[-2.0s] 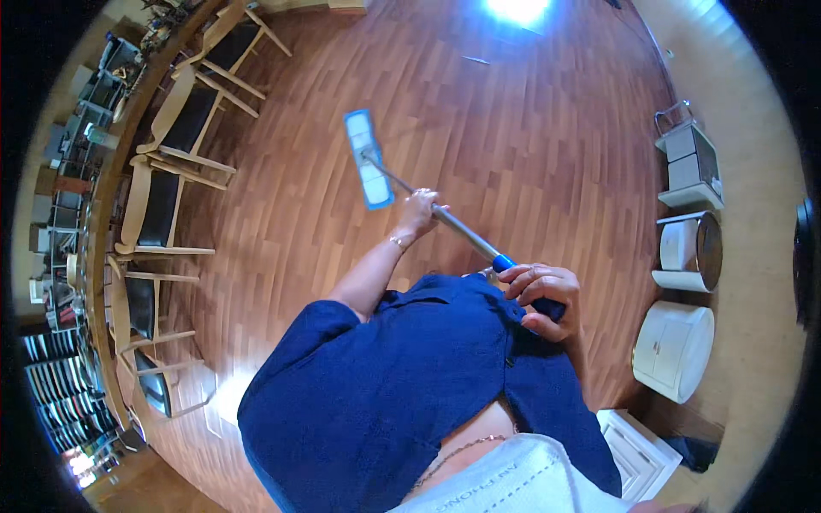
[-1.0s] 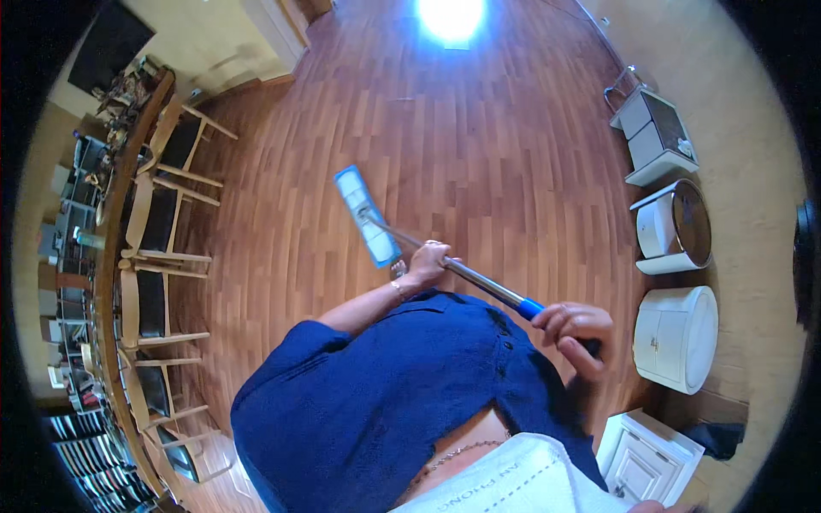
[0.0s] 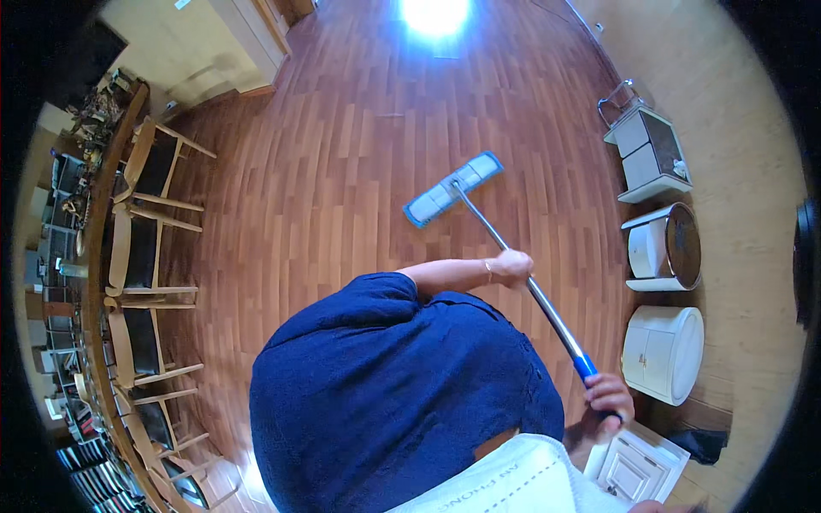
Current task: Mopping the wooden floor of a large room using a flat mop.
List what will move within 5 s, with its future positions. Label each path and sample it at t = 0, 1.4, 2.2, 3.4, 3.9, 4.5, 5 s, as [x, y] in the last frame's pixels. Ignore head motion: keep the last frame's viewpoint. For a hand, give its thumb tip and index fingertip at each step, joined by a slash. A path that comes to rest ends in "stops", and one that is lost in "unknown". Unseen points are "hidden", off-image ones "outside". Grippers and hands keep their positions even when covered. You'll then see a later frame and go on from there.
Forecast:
blue flat mop with metal handle: [498, 239] [341, 180] [372, 196] [335, 58] [354, 47] [515, 21] [561, 42]
left hand: [519, 284]/[516, 280] [407, 218]/[396, 220] [419, 271]/[418, 261] [392, 105]/[389, 103] [400, 92]/[390, 93] [526, 96]/[525, 95] [564, 115]/[563, 113]
right hand: [612, 429]/[595, 406] [484, 210]/[485, 237] [223, 397]/[260, 386] [301, 86]/[324, 88] [417, 36]/[422, 40] [580, 9]/[600, 18] [604, 55]/[615, 58]

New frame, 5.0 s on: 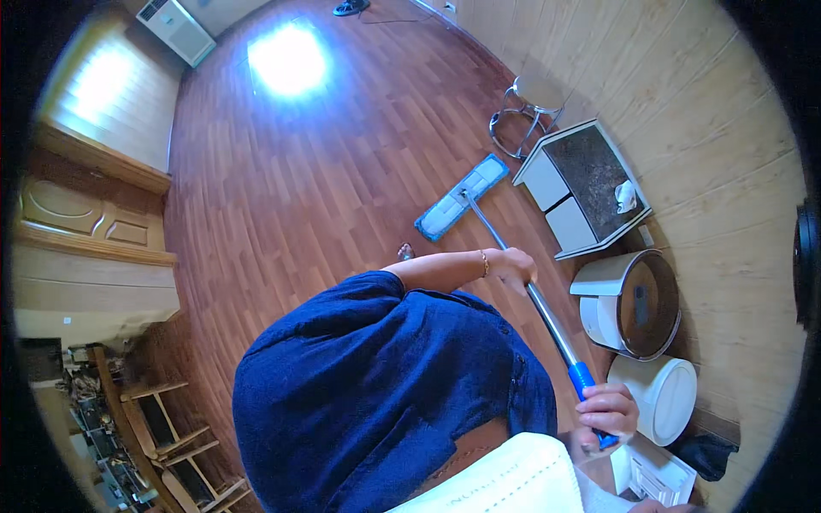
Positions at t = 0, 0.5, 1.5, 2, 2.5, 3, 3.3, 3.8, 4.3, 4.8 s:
blue flat mop with metal handle: [498, 240] [402, 140] [361, 94] [451, 36] [503, 35] [492, 18] [457, 5] [374, 1] [367, 13] outside
left hand: [521, 296]/[519, 287] [448, 185]/[446, 184] [397, 137]/[389, 144] [476, 88]/[472, 87] [523, 92]/[522, 88] [520, 63]/[521, 63] [487, 46]/[487, 45] [410, 27]/[405, 30] [392, 45]/[386, 49] [491, 21]/[492, 21]
right hand: [568, 445]/[583, 420] [482, 206]/[490, 196] [467, 39]/[466, 38] [549, 15]/[547, 10] [555, 14]/[558, 26] outside outside outside outside outside

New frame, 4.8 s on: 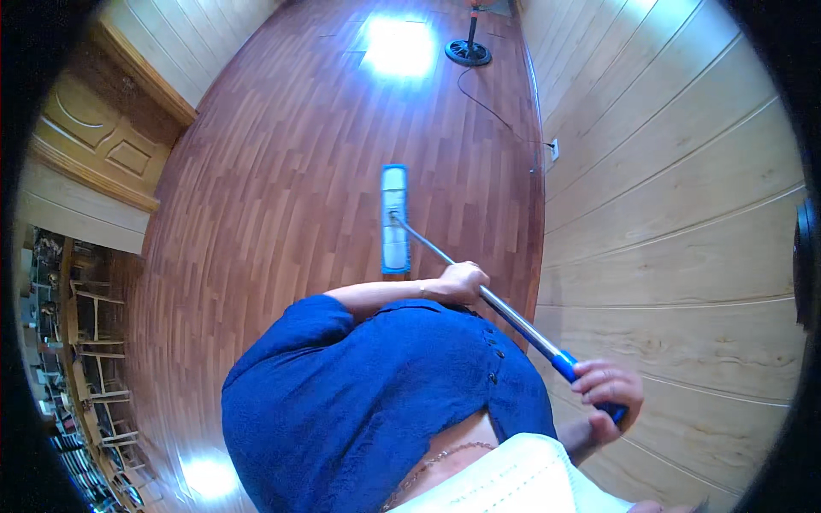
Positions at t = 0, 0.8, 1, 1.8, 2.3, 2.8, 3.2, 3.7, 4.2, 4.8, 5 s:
blue flat mop with metal handle: [444, 256] [507, 254] [506, 204] [461, 71] [398, 42] [423, 119] [420, 111] [454, 111] [472, 124] [484, 135] [488, 118]
left hand: [474, 294]/[479, 291] [511, 331]/[516, 317] [519, 271]/[518, 268] [489, 123]/[492, 121] [434, 75]/[432, 74] [429, 150]/[427, 155] [428, 138]/[425, 144] [480, 135]/[475, 134] [507, 160]/[510, 156] [499, 135]/[494, 128] [489, 119]/[486, 117]
right hand: [591, 421]/[587, 399] [553, 451]/[564, 439] [568, 353]/[577, 346] [514, 63]/[520, 62] outside [509, 57]/[506, 55] [509, 57]/[508, 55] [570, 133]/[570, 131] [583, 189]/[583, 184] [633, 153]/[627, 143] [608, 103]/[602, 99]

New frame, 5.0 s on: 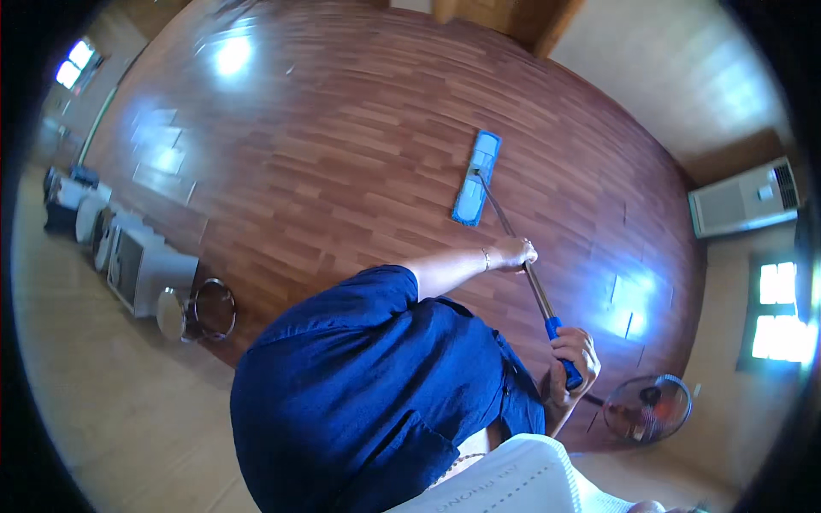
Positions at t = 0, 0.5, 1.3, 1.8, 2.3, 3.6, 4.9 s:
blue flat mop with metal handle: [508, 227] [572, 266] [763, 177] [723, 197] [617, 211] [523, 223] [641, 222]
left hand: [523, 272]/[524, 266] [568, 271]/[558, 271] [719, 194]/[719, 195] [696, 235]/[690, 231] [613, 280]/[613, 275] [523, 240]/[521, 237] [608, 217]/[603, 223]
right hand: [549, 361]/[554, 353] [676, 344]/[675, 339] unknown

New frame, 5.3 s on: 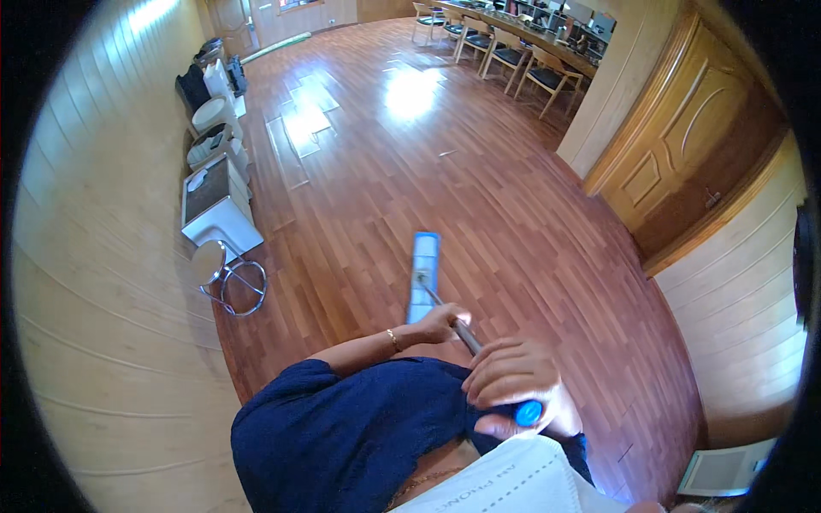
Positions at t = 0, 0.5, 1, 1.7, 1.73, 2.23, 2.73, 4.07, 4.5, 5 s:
blue flat mop with metal handle: [436, 299] [361, 229] [435, 252] [415, 307] [414, 305] [390, 269] [393, 231] [449, 280] stops
left hand: [465, 337]/[456, 331] [396, 248]/[409, 235] [248, 257]/[350, 191] [323, 270]/[390, 244] [348, 276]/[390, 237] [281, 251]/[273, 237] [304, 165]/[315, 163] [361, 256]/[363, 249] [394, 301]/[390, 290] [391, 296]/[397, 279]
right hand: [471, 424]/[482, 404] [327, 307]/[326, 279] [384, 287]/[386, 281] [413, 288]/[409, 276] [411, 284]/[409, 279] [369, 288]/[372, 285] [381, 248]/[384, 248] [435, 290]/[440, 299] [426, 287]/[431, 285] [431, 284]/[434, 283]

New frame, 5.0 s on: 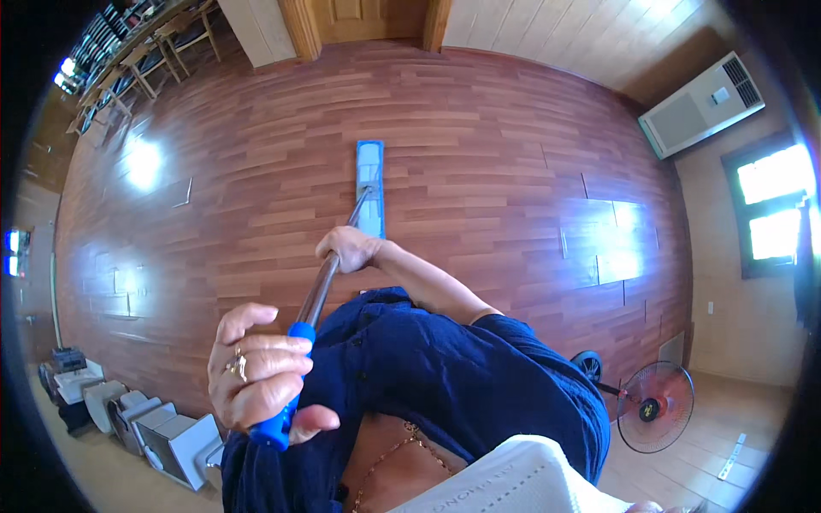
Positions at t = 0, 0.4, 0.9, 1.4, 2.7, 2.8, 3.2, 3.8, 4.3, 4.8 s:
blue flat mop with metal handle: [353, 219] [351, 203] [355, 205] [341, 187] [213, 277] [218, 277] [248, 272] [283, 232] [223, 258] [201, 324]
left hand: [347, 419]/[298, 380] [272, 301]/[260, 287] [278, 234]/[272, 227] [294, 222]/[282, 220] [275, 257]/[268, 255] [279, 257]/[271, 256] [323, 259]/[318, 252] [345, 234]/[341, 231] [268, 247]/[264, 253] [239, 310]/[237, 312]
right hand: [336, 265]/[335, 259] [347, 226]/[349, 221] [387, 207]/[394, 203] [358, 193]/[369, 190] [253, 253]/[256, 235] [255, 252]/[260, 238] [294, 272]/[303, 247] [361, 260]/[363, 246] [263, 270]/[258, 259] [228, 299]/[216, 295]

